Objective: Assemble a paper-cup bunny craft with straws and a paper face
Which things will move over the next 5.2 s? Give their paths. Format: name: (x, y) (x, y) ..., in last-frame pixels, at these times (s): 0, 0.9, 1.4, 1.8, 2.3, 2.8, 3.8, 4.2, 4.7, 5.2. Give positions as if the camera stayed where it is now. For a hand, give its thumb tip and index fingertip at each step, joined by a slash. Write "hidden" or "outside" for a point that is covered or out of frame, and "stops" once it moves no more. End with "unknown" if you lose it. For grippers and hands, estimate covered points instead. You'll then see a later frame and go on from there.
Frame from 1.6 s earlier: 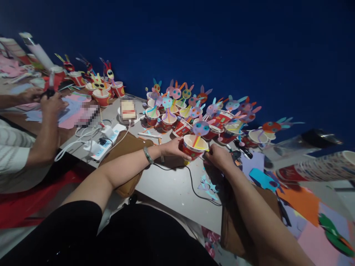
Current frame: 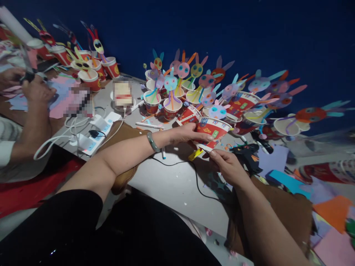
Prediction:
red paper cup with blue-eyed bunny face: (211, 134) (211, 134) (210, 135) (210, 134) (206, 130) (201, 134) (199, 139) (196, 140) stops
left hand: (217, 140)/(208, 138) (215, 141)/(207, 139) (215, 142)/(205, 140) (215, 142)/(206, 139) (205, 145)/(210, 132) (198, 148)/(206, 128) (192, 150)/(197, 136) (187, 150)/(194, 136) (189, 150)/(200, 132) (193, 147)/(200, 131)
right hand: (209, 151)/(207, 160) (209, 153)/(211, 161) (209, 154)/(204, 159) (207, 153)/(206, 160) (215, 168)/(214, 167) (220, 145)/(215, 142) (205, 152)/(207, 143) (206, 151)/(207, 144) (210, 149)/(210, 145) (201, 156)/(197, 151)

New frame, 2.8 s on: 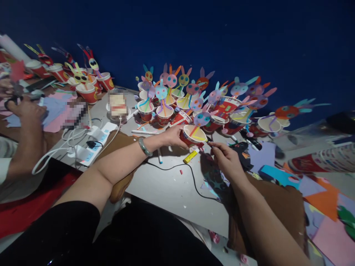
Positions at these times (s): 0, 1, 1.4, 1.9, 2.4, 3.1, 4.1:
red paper cup with blue-eyed bunny face: (193, 137) (192, 141) (189, 143) (189, 143) (188, 141) (185, 138) (184, 139)
left hand: (191, 150)/(197, 131) (186, 152)/(190, 139) (181, 154)/(187, 139) (184, 152)/(192, 136) (186, 150)/(192, 134) (188, 145)/(191, 126) (170, 123)/(168, 127)
right hand: (211, 146)/(207, 143) (198, 153)/(200, 145) (199, 153)/(200, 146) (203, 151)/(203, 147) (196, 158)/(192, 154) (207, 153)/(203, 149) (231, 145)/(233, 142)

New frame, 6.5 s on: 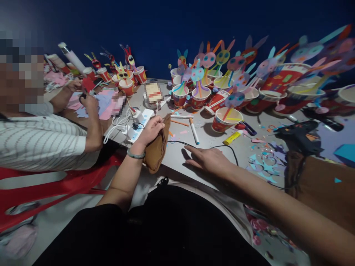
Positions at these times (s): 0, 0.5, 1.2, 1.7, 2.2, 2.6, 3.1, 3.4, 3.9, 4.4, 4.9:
small lilac paper circle: hidden hidden hidden hidden hidden (194, 158) (194, 158) (194, 158) (200, 158) (217, 161) (218, 162)
small lilac paper circle: hidden hidden hidden hidden hidden (185, 144) (206, 157) (206, 157) (208, 160) (223, 167) (226, 168)
left hand: (164, 124)/(160, 126) (164, 124)/(160, 126) (164, 125)/(160, 126) (164, 125)/(161, 126) (166, 126)/(162, 127) (166, 126)/(163, 127) (185, 152)/(183, 145) (194, 173)/(195, 160) (204, 179)/(203, 162) (221, 181)/(221, 164) (223, 185)/(223, 168)
right hand: (187, 160)/(185, 148) (174, 156)/(180, 140) (174, 154)/(181, 138) (173, 155)/(178, 138) (182, 143)/(182, 144) (187, 142)/(186, 143) (220, 171)/(216, 168) (226, 187)/(225, 184) (198, 186)/(203, 166) (218, 188)/(220, 173) (215, 196)/(219, 176)

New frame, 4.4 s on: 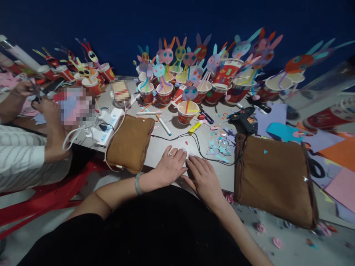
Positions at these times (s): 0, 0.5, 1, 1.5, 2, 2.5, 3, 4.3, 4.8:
right hand: (183, 174)/(185, 160) (181, 181)/(184, 163) (186, 180)/(186, 159) (187, 175)/(188, 164) (185, 174)/(188, 165) (185, 173)/(189, 165) (185, 173)/(191, 166) (230, 137)/(232, 137) (262, 104)/(265, 104)

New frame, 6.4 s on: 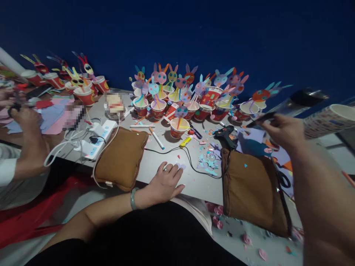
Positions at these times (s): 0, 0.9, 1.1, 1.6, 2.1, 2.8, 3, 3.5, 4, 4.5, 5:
thick black marker: (269, 117) (273, 173) (214, 189) (202, 177) (199, 175) (200, 178) (200, 178) (201, 179) (201, 181) stops
right hand: (259, 120)/(264, 115) (259, 173)/(278, 159) (219, 184)/(217, 174) (192, 175)/(194, 167) (190, 174)/(192, 165) (190, 176)/(192, 171) (191, 177)/(192, 171) stops

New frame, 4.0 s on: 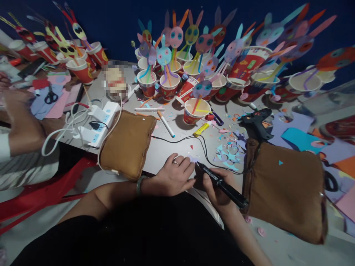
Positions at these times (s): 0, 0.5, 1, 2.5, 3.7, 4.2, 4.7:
thick black marker: (223, 185) (222, 184) (223, 186) (220, 182) (223, 186) (230, 188) (225, 189)
right hand: (204, 174)/(209, 168) (204, 174)/(210, 169) (204, 174)/(209, 169) (204, 172)/(208, 168) (205, 173)/(210, 171) (208, 174)/(215, 171) (206, 176)/(212, 172)

